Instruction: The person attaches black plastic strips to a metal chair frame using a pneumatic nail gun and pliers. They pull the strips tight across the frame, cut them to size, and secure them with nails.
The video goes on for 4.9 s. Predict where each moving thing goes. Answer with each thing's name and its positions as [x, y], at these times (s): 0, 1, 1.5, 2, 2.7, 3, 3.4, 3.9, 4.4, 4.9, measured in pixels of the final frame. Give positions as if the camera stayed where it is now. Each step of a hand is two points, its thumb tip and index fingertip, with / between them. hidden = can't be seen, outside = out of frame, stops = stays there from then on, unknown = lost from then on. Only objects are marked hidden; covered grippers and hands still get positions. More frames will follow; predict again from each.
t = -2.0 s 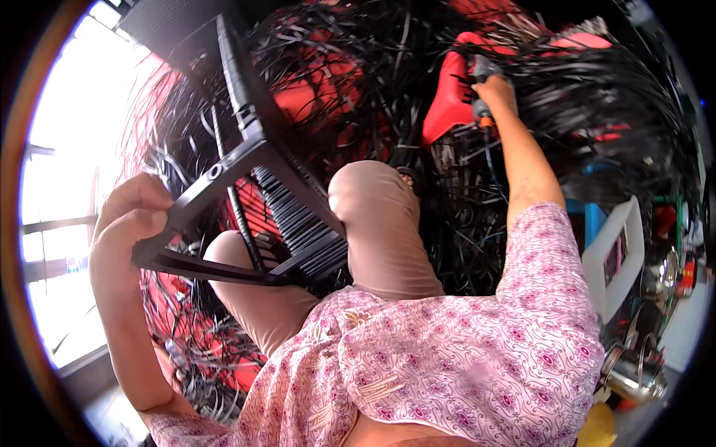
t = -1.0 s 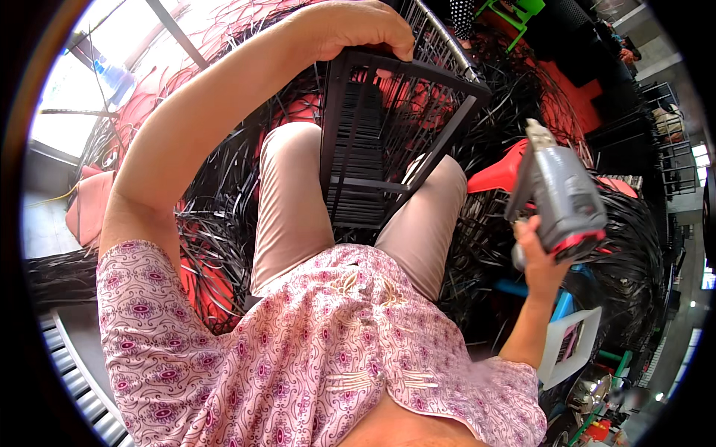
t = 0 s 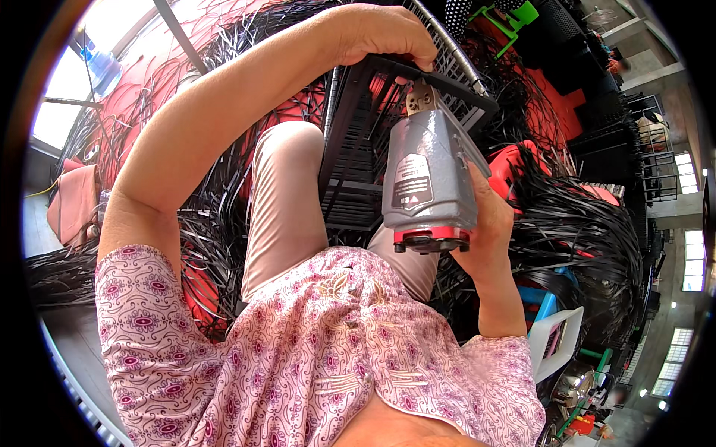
black metal chair frame: [378, 117] [388, 116] [427, 111] [439, 111] [421, 140] [424, 137] [421, 141] [404, 110] [404, 110] [396, 123]
gray and red pneumatic nail gun: [430, 177] [458, 177] [563, 197] [522, 183] stops
pink-handled cutting pliers: hidden hidden hidden hidden [551, 329] [551, 320] [552, 299] [549, 238] [487, 216] [464, 106]
left hand: [421, 64]/[417, 70] [421, 68]/[416, 75] [396, 79]/[400, 63] [382, 91]/[398, 68] [382, 58]/[388, 55] [387, 63]/[389, 61] [388, 61]/[389, 58] [533, 256]/[537, 214] [450, 183]/[452, 145] [383, 81]/[419, 65]
right hand: [432, 212]/[463, 152] [440, 214]/[470, 161] [562, 197]/[560, 194] [509, 181]/[526, 180] [566, 319]/[568, 321] [544, 323]/[547, 326] [573, 336]/[572, 342] [536, 276]/[538, 248] [458, 257]/[464, 177] [465, 139]/[496, 89]

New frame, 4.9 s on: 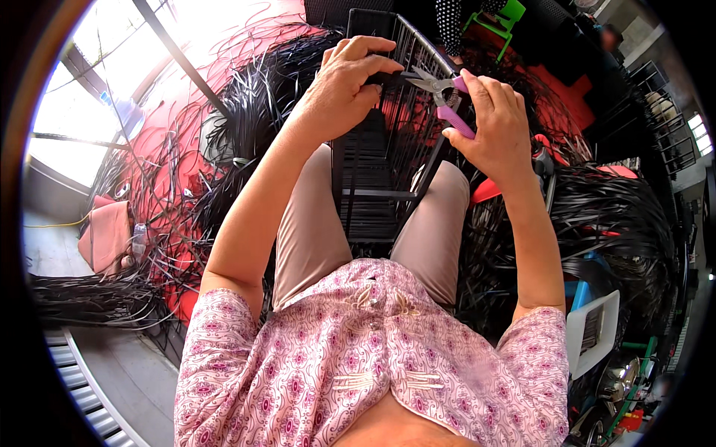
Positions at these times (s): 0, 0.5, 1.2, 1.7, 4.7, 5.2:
black metal chair frame: [389, 123] [388, 122] [388, 126] [399, 127] hidden [397, 100]
pink-handled cutting pliers: [445, 96] [435, 90] [435, 89] [548, 79] [553, 183] [553, 183]
black plastic strip: hidden hidden hidden hidden [383, 219] [408, 251]
left hand: [370, 88]/[396, 69] [366, 85]/[394, 68] [366, 83]/[388, 46] [380, 80]/[385, 57] unknown
right hand: [455, 127]/[468, 74] [454, 115]/[450, 68] [460, 108]/[451, 66] [527, 89]/[548, 69] [382, 227]/[379, 225] [410, 252]/[383, 234]

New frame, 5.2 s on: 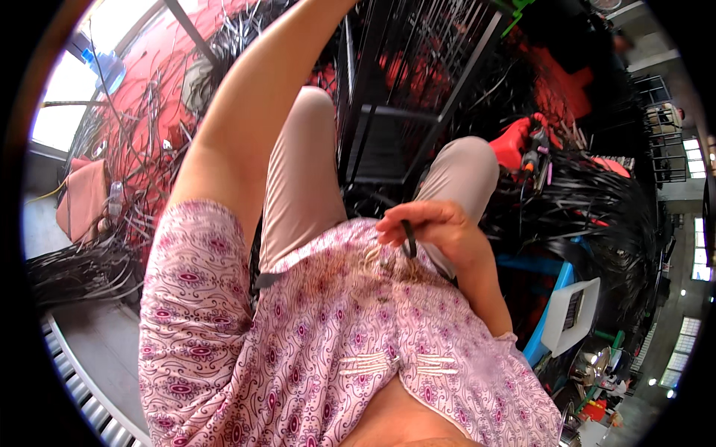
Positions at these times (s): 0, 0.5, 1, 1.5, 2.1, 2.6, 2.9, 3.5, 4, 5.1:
black metal chair frame: [408, 73] [425, 85] [410, 102] [404, 107] [406, 116] [415, 123] [433, 119] [434, 123] [430, 122] [438, 119]
black plastic strip: [409, 237] [476, 223] [512, 69] [454, 31] [438, 62] [428, 81] [401, 51] [445, 122] [429, 139] [438, 81]
left hand: outside [440, 23]/[427, 40] [417, 59]/[419, 55] [411, 64]/[412, 56] [413, 71]/[414, 63] [424, 79]/[418, 70] [437, 118]/[444, 93] [431, 120]/[426, 100] [427, 117]/[421, 100] [434, 101]/[421, 97]
right hand: [410, 237]/[386, 218] [439, 190]/[428, 175] [504, 88]/[464, 79] [485, 36]/[447, 34] [470, 30]/[441, 33] [409, 45]/[401, 55] [396, 64]/[391, 68] [462, 135]/[458, 120] [429, 168]/[427, 156] [438, 46]/[443, 57]

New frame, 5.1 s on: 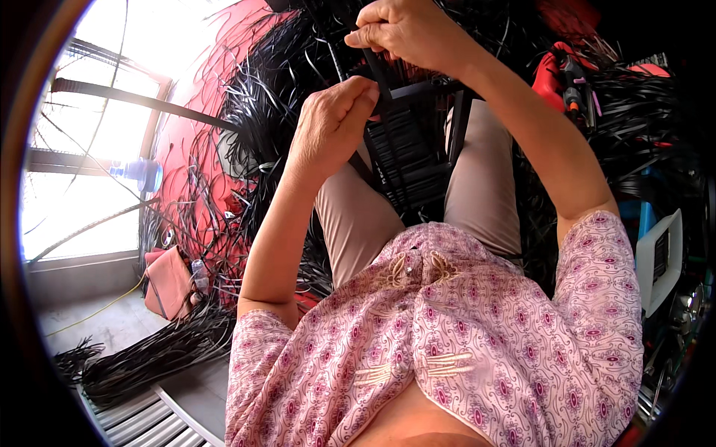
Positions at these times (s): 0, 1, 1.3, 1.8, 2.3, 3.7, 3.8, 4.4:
black metal chair frame: [397, 106] [380, 75] [385, 73] [385, 63] [400, 110] [393, 99] [382, 100] [370, 106]
black plastic strip: [375, 69] [412, 99] [401, 112] [398, 131] [417, 71] hidden hidden [387, 161]
left hand: [379, 92]/[370, 93] [393, 111]/[386, 92] [394, 114]/[387, 98] [393, 112]/[382, 100] [402, 79]/[401, 97] [396, 118]/[401, 100] [387, 130]/[394, 114] [385, 141]/[387, 125]
right hand: [350, 37]/[368, 42] [428, 105]/[428, 94] [416, 130]/[408, 122] [402, 152]/[395, 146] [411, 83]/[418, 78] [453, 96]/[451, 87] [441, 108]/[440, 101] [405, 177]/[396, 172]

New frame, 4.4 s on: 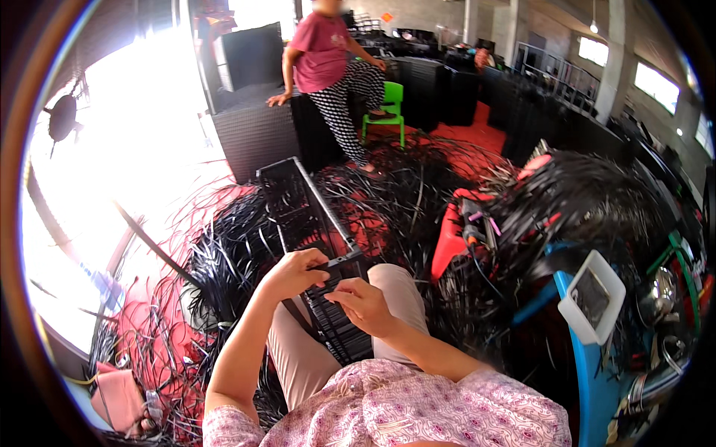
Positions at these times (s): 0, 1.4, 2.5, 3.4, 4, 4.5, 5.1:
black metal chair frame: [315, 251] [319, 241] [320, 243] [316, 245] [319, 246] [321, 246] [320, 233]
black plastic strip: [328, 291] [336, 275] [327, 279] [327, 283] [329, 287] stops
left hand: [326, 277]/[327, 266] [335, 267]/[335, 256] [329, 273]/[330, 260] [331, 271]/[331, 259] [333, 274]/[332, 263] [334, 274]/[332, 261] [321, 243]/[323, 237]

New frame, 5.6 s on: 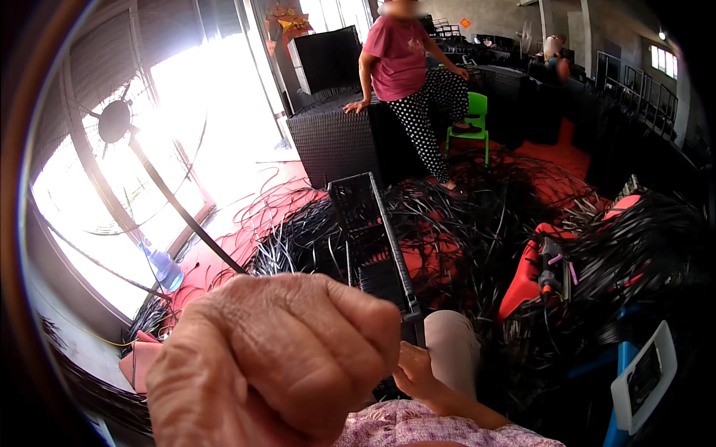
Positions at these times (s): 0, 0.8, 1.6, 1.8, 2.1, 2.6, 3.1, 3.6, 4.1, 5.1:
black metal chair frame: [375, 263] [375, 263] [377, 289] [378, 288] [378, 289] [377, 291] [377, 291] [379, 289] [380, 306] [376, 292]
black plastic strip: [375, 349] [381, 346] [378, 351] [378, 349] [378, 348] [378, 349] [378, 351] [377, 349] [373, 329] [379, 305]
right hand: [382, 360]/[382, 356] [386, 358]/[387, 354] [385, 357]/[384, 353] [383, 357]/[384, 353] [384, 358]/[383, 353] [384, 358]/[383, 353] [383, 361]/[382, 356] [383, 358]/[382, 354] [387, 333]/[387, 329] [374, 301]/[381, 295]

